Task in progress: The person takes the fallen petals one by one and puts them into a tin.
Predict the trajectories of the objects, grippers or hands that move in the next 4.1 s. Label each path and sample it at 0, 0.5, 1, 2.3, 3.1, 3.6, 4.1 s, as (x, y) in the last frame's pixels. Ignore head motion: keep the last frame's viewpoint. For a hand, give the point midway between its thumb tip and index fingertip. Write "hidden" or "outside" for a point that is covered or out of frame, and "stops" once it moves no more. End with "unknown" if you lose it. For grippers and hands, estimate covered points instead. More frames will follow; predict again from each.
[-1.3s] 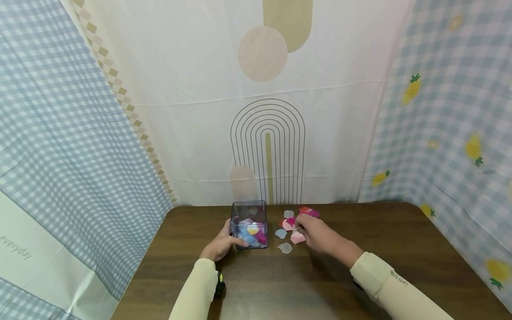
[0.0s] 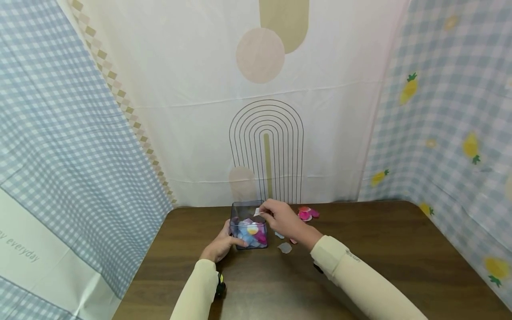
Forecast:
pair of white petals: (258, 212) (244, 212) (244, 216) (244, 218) (244, 222) stops
right hand: (262, 215) (246, 212) (247, 215) (246, 215) (246, 214) (259, 200) (315, 212)

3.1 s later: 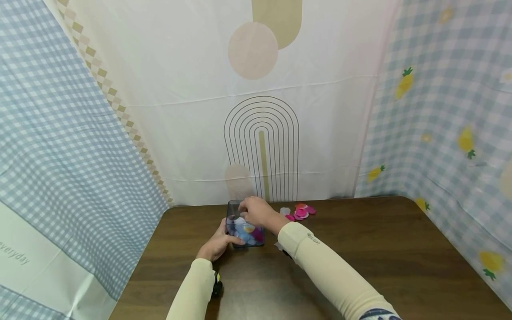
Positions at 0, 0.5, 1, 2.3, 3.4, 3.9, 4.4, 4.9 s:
pale pink and translucent white petal bunch: (285, 244) (285, 244) (285, 244) (288, 239) (284, 234) stops
right hand: (242, 212) (255, 198) (311, 209) (290, 237) stops

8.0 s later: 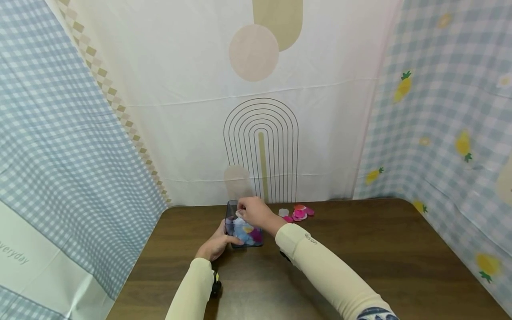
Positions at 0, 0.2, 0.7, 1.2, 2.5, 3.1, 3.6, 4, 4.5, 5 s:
pale pink and translucent white petal bunch: (239, 213) (239, 214) (239, 215) (240, 215) (245, 223) stops
right hand: (241, 212) (241, 213) (240, 213) (238, 213) (238, 213) (238, 212) (240, 207) (273, 198) (300, 210) (295, 217)

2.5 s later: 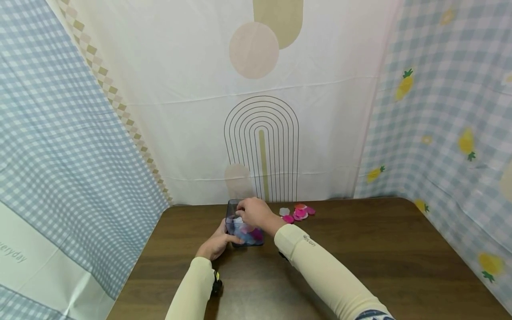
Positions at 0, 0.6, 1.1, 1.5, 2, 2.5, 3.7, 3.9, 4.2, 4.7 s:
light blue petal: (277, 231) (277, 231) (277, 231) (277, 231) (277, 231) (277, 231) (276, 225) stops
right hand: (238, 212) (239, 211) (241, 205) (274, 197) (301, 209) (296, 216) (283, 225) stops

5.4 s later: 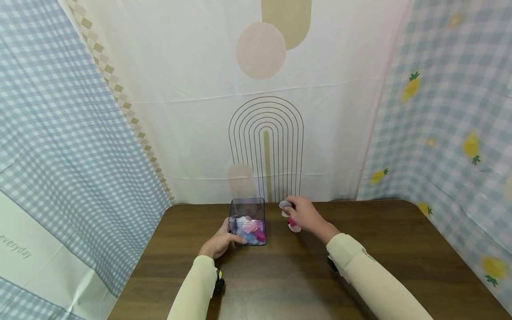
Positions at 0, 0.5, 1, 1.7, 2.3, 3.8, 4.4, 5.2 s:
light blue petal: (285, 204) (285, 206) (284, 205) (268, 202) (245, 207) (243, 210) (242, 220) (242, 220)
right hand: (286, 209) (286, 211) (285, 211) (267, 206) (247, 211) stops

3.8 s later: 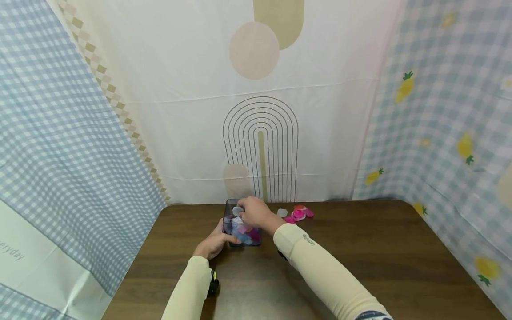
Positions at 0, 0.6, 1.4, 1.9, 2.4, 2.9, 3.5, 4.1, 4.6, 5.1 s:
right hand: (241, 214) (240, 213) (240, 213) (259, 198) (303, 213) (299, 221) (288, 226) stops

